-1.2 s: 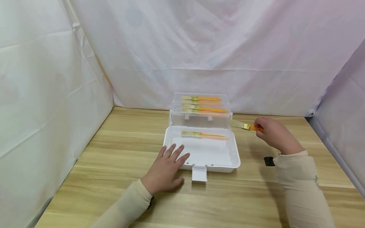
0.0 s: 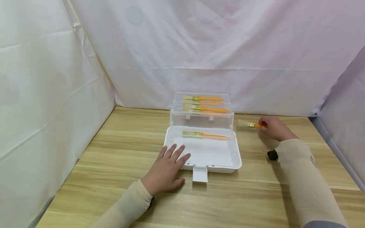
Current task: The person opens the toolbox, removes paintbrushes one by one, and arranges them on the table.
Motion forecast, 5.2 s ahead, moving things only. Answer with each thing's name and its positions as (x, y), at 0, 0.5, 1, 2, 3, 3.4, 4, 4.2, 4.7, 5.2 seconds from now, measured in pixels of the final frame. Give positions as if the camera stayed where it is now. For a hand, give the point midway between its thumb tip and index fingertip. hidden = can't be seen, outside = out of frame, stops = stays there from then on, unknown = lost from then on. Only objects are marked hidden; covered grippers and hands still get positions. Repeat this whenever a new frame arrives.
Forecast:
right hand: (263, 127) (261, 128) (259, 128) (256, 119) (221, 125) (211, 133) (205, 139) stops

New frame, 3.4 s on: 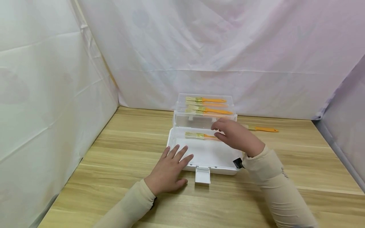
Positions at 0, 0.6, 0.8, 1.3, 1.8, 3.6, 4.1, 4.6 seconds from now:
right hand: (214, 134) (208, 139) (208, 140) (208, 140) (209, 141) (212, 138) (213, 135) (213, 133)

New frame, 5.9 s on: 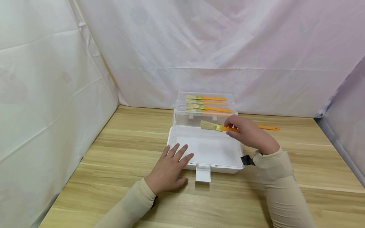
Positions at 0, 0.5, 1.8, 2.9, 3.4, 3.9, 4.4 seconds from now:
orange-handled paintbrush: (225, 129) (242, 129) (262, 134) (259, 133) (258, 134) stops
right hand: (228, 132) (246, 131) (266, 137) (264, 135) (261, 131) (250, 116) (227, 113)

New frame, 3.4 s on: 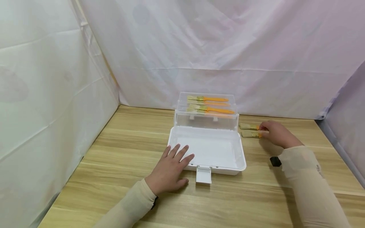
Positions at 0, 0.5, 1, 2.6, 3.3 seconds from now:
right hand: (262, 132) (252, 118) (228, 114) (211, 116) unknown

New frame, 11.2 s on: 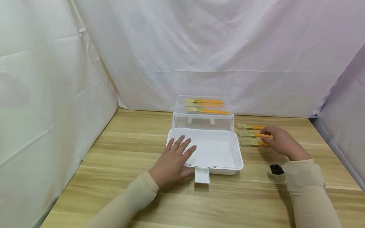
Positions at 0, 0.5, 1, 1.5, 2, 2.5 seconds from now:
left hand: (195, 160) (197, 156) (196, 157) (195, 157) (193, 169) (192, 170)
right hand: (262, 138) (256, 132) (244, 125) (235, 117) (225, 111) (216, 110)

